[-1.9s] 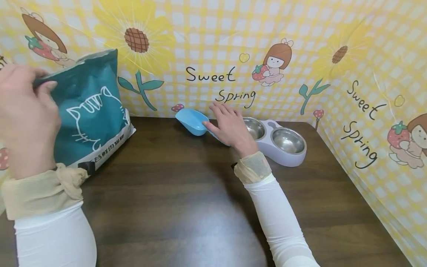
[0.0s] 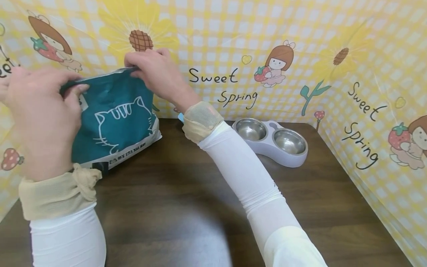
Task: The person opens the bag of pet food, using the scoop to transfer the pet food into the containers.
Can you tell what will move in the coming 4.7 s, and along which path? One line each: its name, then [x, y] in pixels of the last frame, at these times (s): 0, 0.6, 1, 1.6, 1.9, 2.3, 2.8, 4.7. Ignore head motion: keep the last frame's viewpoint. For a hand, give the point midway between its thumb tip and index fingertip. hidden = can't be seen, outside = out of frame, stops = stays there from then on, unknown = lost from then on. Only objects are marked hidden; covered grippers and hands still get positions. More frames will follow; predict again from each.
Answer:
left hand: [72, 74] [110, 69] [109, 68] [118, 66] [120, 65] [123, 69] [111, 67] unknown
right hand: [124, 75] [138, 66] [140, 80] [135, 75] [135, 75] [135, 78] [140, 79] [113, 91]

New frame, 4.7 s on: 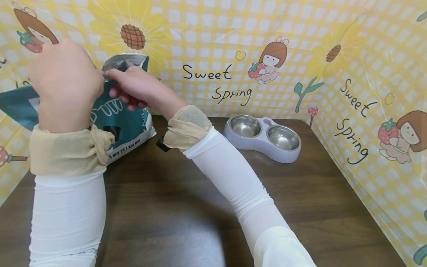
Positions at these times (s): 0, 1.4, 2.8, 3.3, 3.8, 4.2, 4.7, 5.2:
teal pet food bag: [92, 119] [90, 117] [86, 118] [91, 117] [95, 120] [102, 123] [124, 136] [120, 137]
right hand: [104, 87] [112, 92] [100, 96] [119, 102] [131, 104] [143, 113] [159, 134] [151, 138]

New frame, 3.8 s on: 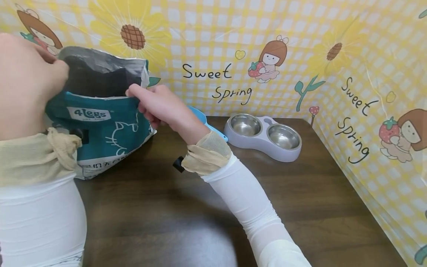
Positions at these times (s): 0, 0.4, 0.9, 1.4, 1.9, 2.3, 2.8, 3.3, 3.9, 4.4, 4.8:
teal pet food bag: [95, 119] [103, 122] [124, 135] [120, 136] [105, 132] [113, 136] [115, 138] [103, 137] [114, 138] stops
right hand: [131, 103] [142, 112] [158, 133] [150, 137] [136, 144] [152, 160] [143, 159] [152, 170] [151, 161] [146, 166] [154, 165]

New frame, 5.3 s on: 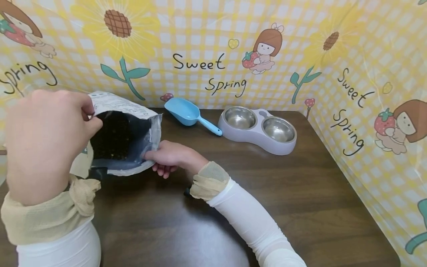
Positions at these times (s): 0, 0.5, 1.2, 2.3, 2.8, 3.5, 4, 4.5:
left hand: [86, 120] [81, 111] [83, 109] [81, 108] [83, 108] stops
right hand: [144, 162] [143, 152] [147, 159] [189, 118] [198, 117] [199, 130] [201, 132] [203, 132]

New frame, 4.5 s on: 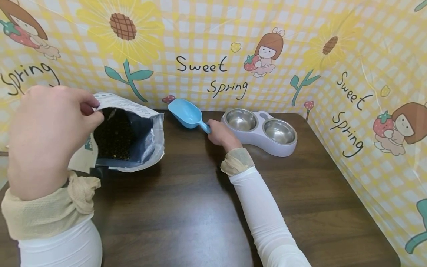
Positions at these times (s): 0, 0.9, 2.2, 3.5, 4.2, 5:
blue plastic scoop: [191, 116] [192, 122] [196, 118] [200, 111] [189, 131] [166, 141]
right hand: [204, 133] [199, 135] [206, 129] [219, 122] [216, 136] [188, 147]

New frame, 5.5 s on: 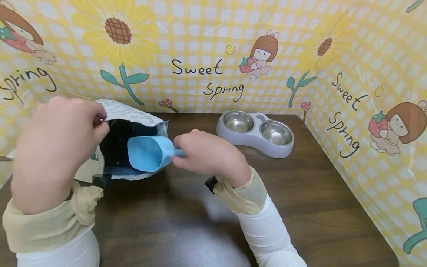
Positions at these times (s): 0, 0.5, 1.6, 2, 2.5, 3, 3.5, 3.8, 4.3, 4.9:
blue plastic scoop: [156, 153] [156, 149] [147, 150] [139, 141] [137, 139] [136, 142] [138, 140] [137, 143] [136, 152] [136, 154]
left hand: [95, 125] [94, 127] [98, 125] [101, 122] [101, 121] stops
right hand: [174, 158] [172, 156] [160, 162] [150, 156] [146, 152] [148, 155] [149, 153] [148, 159] [148, 164] [149, 163]

